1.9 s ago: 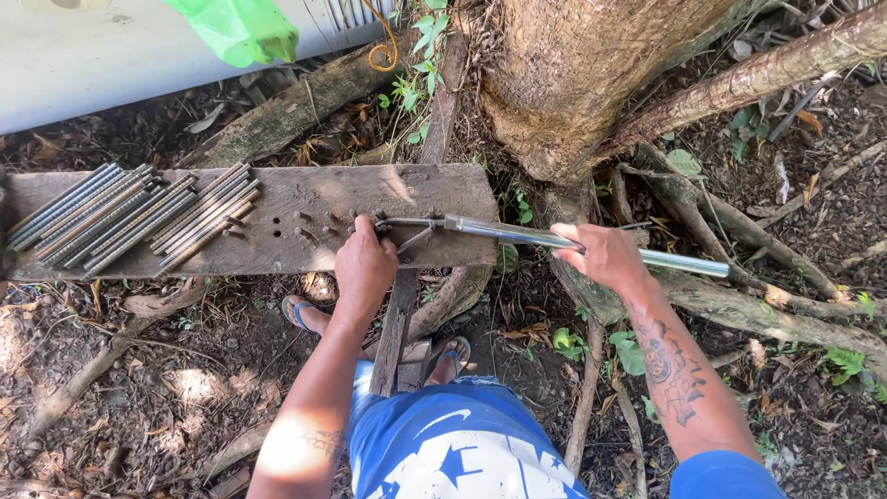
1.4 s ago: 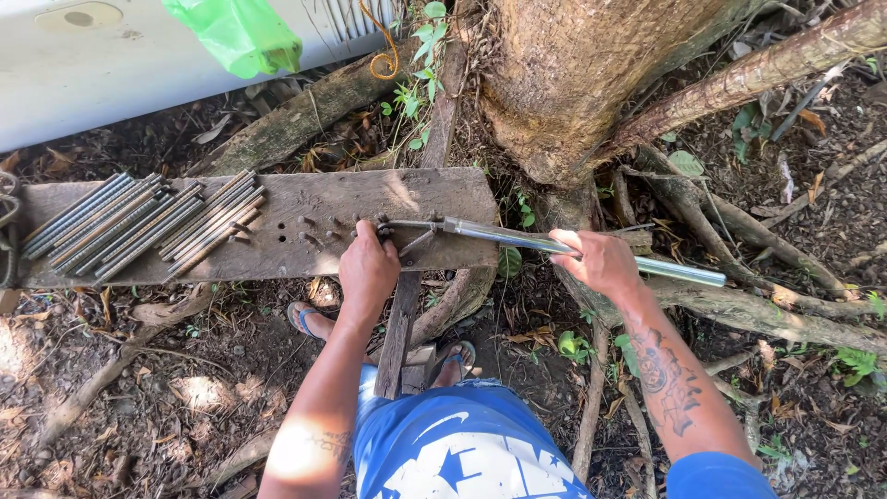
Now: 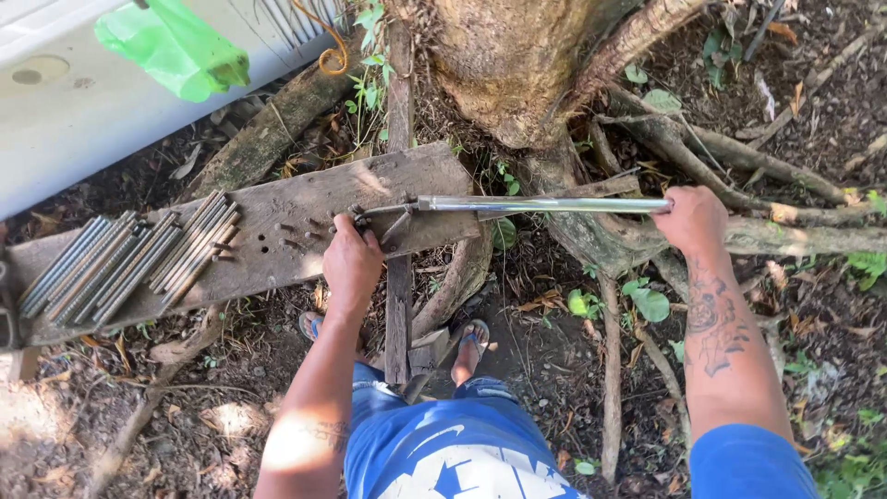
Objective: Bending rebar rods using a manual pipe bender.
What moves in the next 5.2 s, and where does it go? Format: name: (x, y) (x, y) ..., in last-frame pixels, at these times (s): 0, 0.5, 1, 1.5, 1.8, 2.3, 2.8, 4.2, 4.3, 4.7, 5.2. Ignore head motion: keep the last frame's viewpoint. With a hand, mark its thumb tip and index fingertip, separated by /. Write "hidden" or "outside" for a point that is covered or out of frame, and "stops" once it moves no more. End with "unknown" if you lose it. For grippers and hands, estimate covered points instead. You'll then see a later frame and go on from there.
shiny steel pipe: (552, 205) (565, 203) (556, 242) (552, 257) (545, 264) (543, 269) (543, 262) (536, 312) (538, 307) (524, 308) (512, 316)
bent rebar piece: (389, 211) (398, 208) (408, 198) (407, 202) (406, 202) (404, 204) (402, 202) (410, 210) (413, 204) (408, 205) (397, 214)
left hand: (368, 232)/(349, 225) (375, 230)/(355, 216) (381, 217)/(365, 208) (384, 223)/(367, 215) (379, 222)/(364, 215) (378, 223)/(361, 213) (374, 223)/(360, 212) (390, 223)/(371, 213) (392, 222)/(372, 213) (379, 233)/(371, 155) (370, 242)/(363, 151)
right hand: (657, 212)/(666, 210) (675, 204)/(685, 209) (676, 298)/(683, 307) (656, 315)/(665, 317) (646, 328)/(655, 331) (632, 329)/(646, 335) (636, 321)/(645, 329) (603, 404)/(614, 414) (602, 405)/(613, 416) (596, 401)/(606, 409) (572, 421)/(598, 419)

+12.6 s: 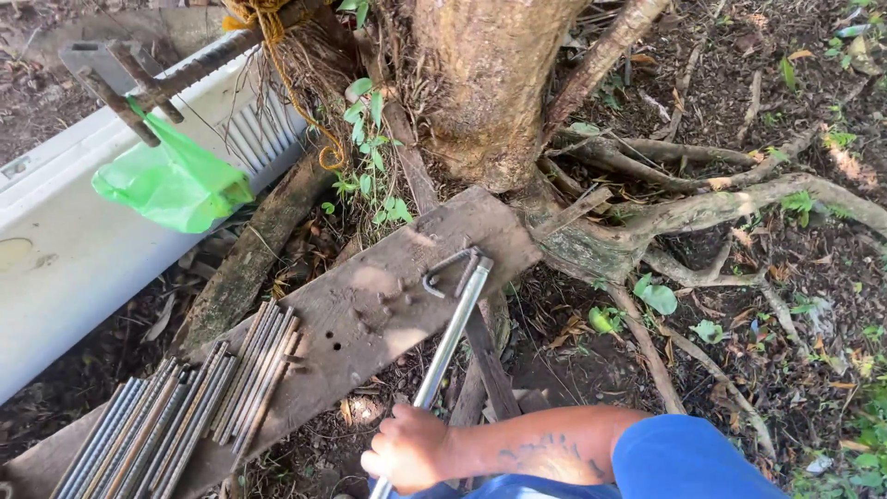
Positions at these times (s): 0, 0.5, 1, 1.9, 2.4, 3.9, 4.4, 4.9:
shiny steel pipe: (432, 378) (419, 378) (432, 388) (458, 398) (454, 373) (458, 402) (463, 431) (434, 396)
right hand: (391, 479)/(388, 461) (387, 470)/(386, 457) (398, 464)/(394, 453) (499, 447)/(490, 413) (507, 224)/(510, 223) (496, 212)/(495, 219) (492, 214)/(489, 226) (488, 214)/(492, 226)

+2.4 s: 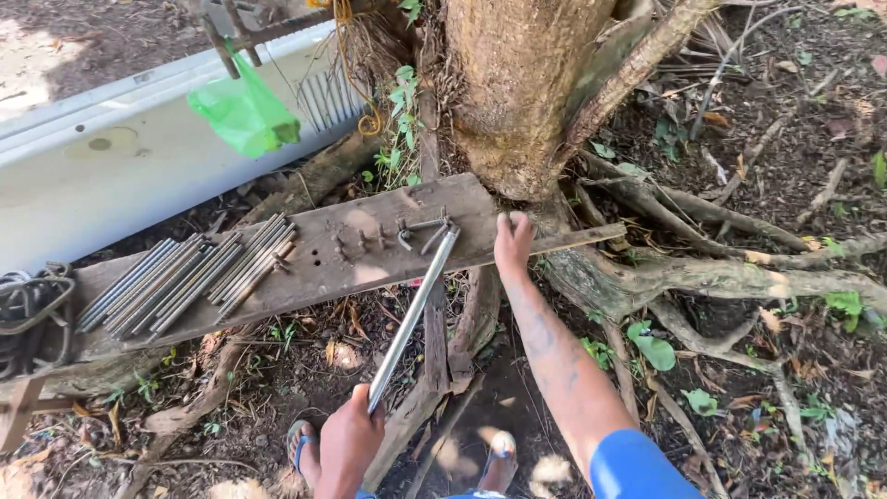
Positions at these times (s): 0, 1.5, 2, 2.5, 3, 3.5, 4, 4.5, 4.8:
shiny steel pipe: (412, 322) (406, 344) (394, 358) (399, 346) (400, 351) (401, 346) (389, 327) (375, 344) (375, 360)
left hand: (381, 406)/(368, 403) (376, 434)/(368, 420) (387, 447)/(374, 427) (405, 428)/(394, 424) (409, 430)/(398, 437) (390, 409)/(377, 414) (378, 411)/(366, 409) (361, 429)/(346, 430) (366, 444)/(357, 447)
right hand: (501, 216)/(508, 219) (493, 203)/(496, 213) (490, 205)/(489, 217) (487, 204)/(491, 218) (487, 207)/(489, 224) (496, 202)/(502, 215) (497, 203)/(496, 219) stops

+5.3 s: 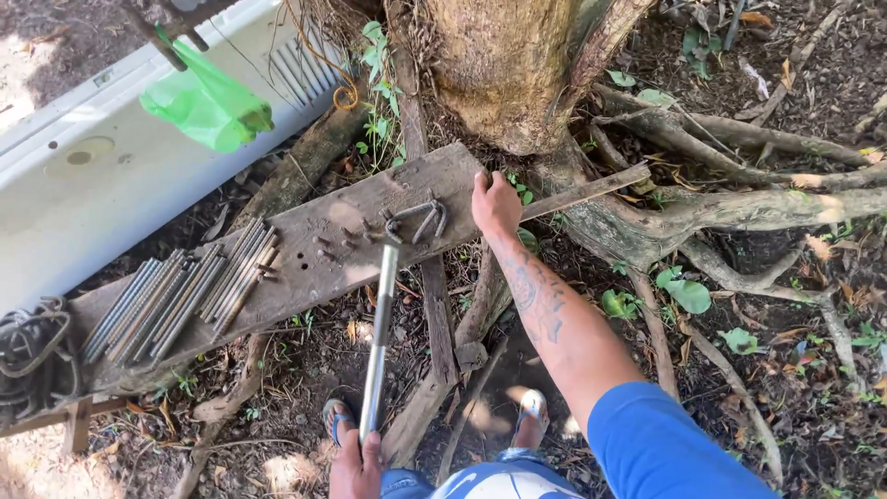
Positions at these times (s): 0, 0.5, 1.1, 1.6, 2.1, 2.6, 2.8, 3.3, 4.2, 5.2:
shiny steel pipe: (378, 344) (408, 324) (355, 280) (395, 282) (412, 333) (414, 321) (428, 324) (427, 314) (438, 319) (430, 325)
left hand: (373, 433)/(373, 438) (391, 403)/(382, 415) (358, 383)/(358, 389) (374, 370)/(370, 384) (389, 420)/(387, 430) (391, 394)/(383, 399) (413, 391)/(409, 398) (413, 396)/(398, 397) (432, 403)/(419, 400) (421, 408)/(411, 402)
right hand: (479, 171)/(484, 186) (483, 170)/(485, 188) (483, 171)/(483, 194) (483, 174)/(482, 196) (483, 174)/(482, 196) (488, 173)/(488, 194) (490, 176)/(491, 197) (494, 178)/(493, 201) (501, 179)/(499, 200) (495, 184)/(492, 204)

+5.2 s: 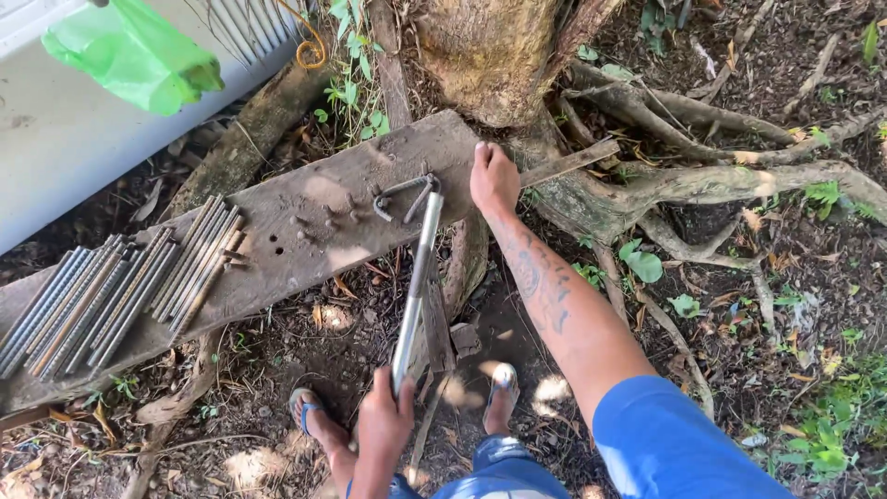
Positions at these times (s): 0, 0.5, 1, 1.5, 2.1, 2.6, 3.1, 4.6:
shiny steel pipe: (416, 294) (386, 288) (388, 274) (403, 315) (395, 299) (408, 300) (400, 321) (481, 361)
left hand: (412, 381)/(397, 376) (356, 368)/(337, 355) (355, 360)/(337, 349) (407, 372)/(392, 350) (362, 391)/(362, 323) (403, 390)/(382, 363) (414, 428)/(398, 399) (513, 392)/(503, 368)
right hand: (483, 141)/(476, 163) (481, 137)/(478, 160) (486, 134)/(487, 143) (484, 123)/(485, 136) (488, 122)/(487, 137) (486, 121)/(488, 132) (480, 129)/(480, 138) (456, 144)/(467, 142)

